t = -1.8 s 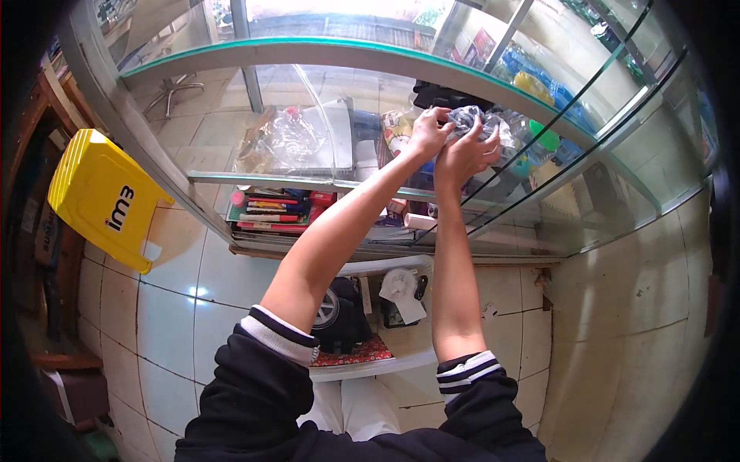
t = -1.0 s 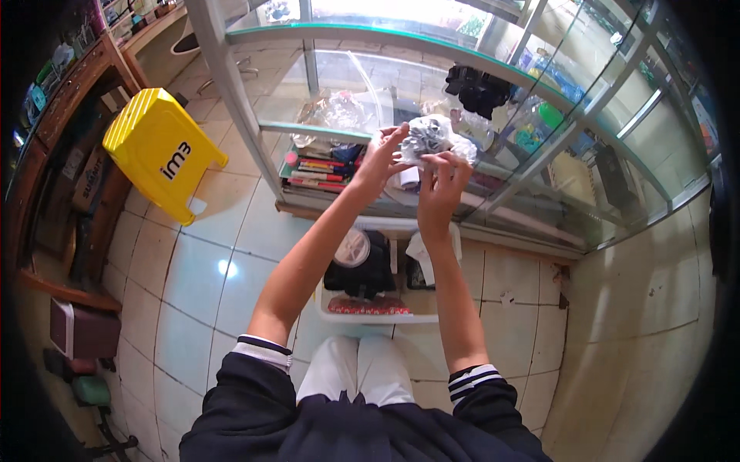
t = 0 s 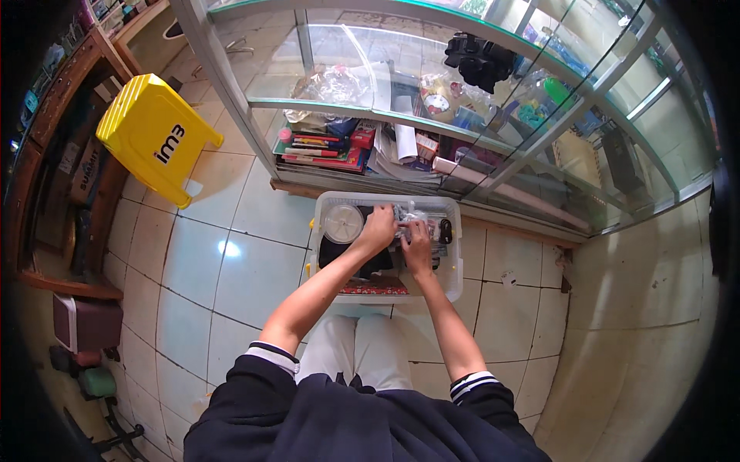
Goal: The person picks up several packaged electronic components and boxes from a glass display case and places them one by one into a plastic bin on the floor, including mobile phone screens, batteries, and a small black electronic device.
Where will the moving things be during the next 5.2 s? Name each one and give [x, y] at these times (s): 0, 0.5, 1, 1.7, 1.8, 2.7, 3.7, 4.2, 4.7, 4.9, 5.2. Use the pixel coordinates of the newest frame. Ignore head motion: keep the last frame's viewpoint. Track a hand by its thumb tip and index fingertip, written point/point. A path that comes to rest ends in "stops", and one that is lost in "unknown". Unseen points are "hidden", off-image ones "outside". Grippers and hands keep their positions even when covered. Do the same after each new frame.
black electronic device: [474, 61] [474, 61] [474, 61] [473, 58] [472, 57] [430, 136] [416, 219] [415, 268] stops
left hand: [394, 220]/[389, 205] [403, 211]/[405, 195] [444, 82]/[442, 65] [458, 72]/[461, 65] [456, 72]/[458, 65] [395, 142]/[396, 140] [386, 222]/[379, 203] [387, 276]/[383, 252] [397, 249]/[398, 231] [427, 144]/[429, 123] [449, 87]/[449, 76]
right hand: [406, 235]/[405, 223] [419, 228]/[420, 208] [449, 85]/[478, 70] [462, 69]/[490, 68] [461, 69]/[486, 68] [442, 163]/[455, 156] [449, 219]/[447, 214] [433, 274]/[448, 267] [459, 254]/[480, 236] [482, 155]/[499, 133] [457, 89]/[481, 74]

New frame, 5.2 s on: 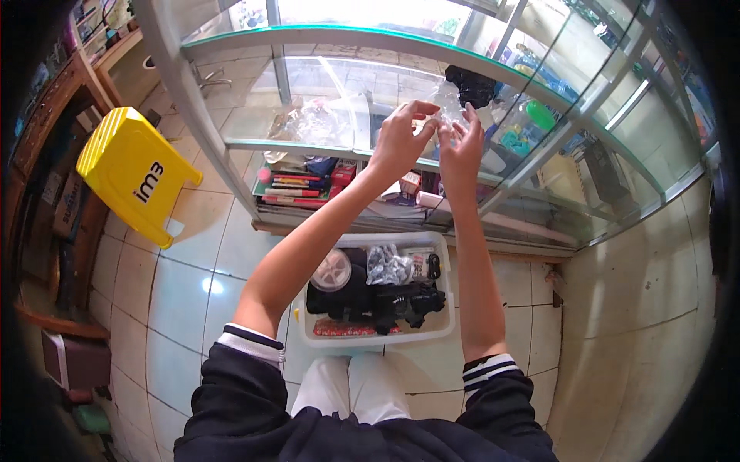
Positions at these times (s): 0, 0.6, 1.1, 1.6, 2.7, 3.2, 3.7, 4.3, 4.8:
black plastic bag bundle: [472, 85] [474, 82] [465, 86] [457, 102] [425, 161] [401, 251] [396, 259] [394, 267] [394, 267]
left hand: [434, 122]/[434, 110] [449, 93]/[448, 79] [436, 98]/[435, 88] [441, 100]/[428, 87] [406, 146]/[395, 147] [392, 261]/[373, 250] [402, 281]/[368, 256] [284, 291]/[259, 274] [309, 284]/[298, 271]
right hand: [442, 124]/[467, 105] [464, 93]/[473, 92] [456, 107]/[459, 104] [449, 127]/[462, 125] [419, 176]/[447, 160] [399, 274]/[419, 252] [399, 280]/[417, 260] [450, 274]/[470, 256] [444, 284]/[450, 274]

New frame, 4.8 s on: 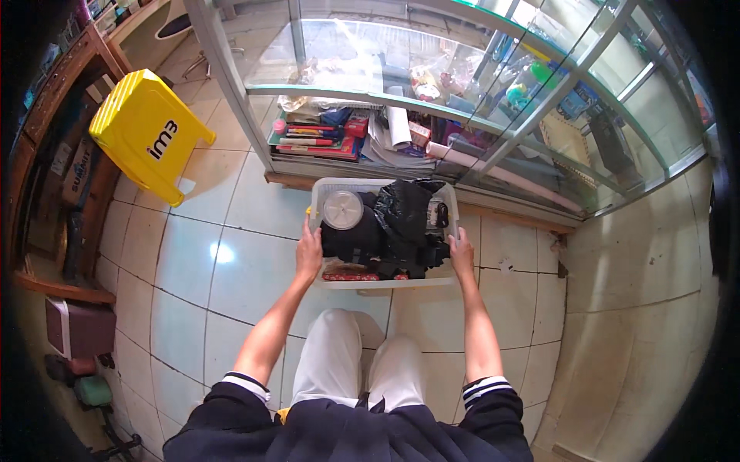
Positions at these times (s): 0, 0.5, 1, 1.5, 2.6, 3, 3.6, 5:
clear plastic bin with yellow handle: [384, 233] [380, 229] [411, 259] [464, 311] [505, 414] [513, 409] [518, 416] hidden
left hand: [319, 229]/[308, 217] [312, 224]/[305, 220] [345, 239]/[340, 232] [432, 271]/[429, 264] [532, 386]/[533, 381] [538, 382]/[539, 376] [383, 314]/[381, 305] [281, 385]/[285, 385]
right hand: [451, 236]/[457, 227] [446, 234]/[454, 223] [471, 282]/[481, 272] [502, 360]/[514, 354] [501, 459]/[507, 461] [509, 456]/[514, 458] outside [375, 264]/[378, 270]

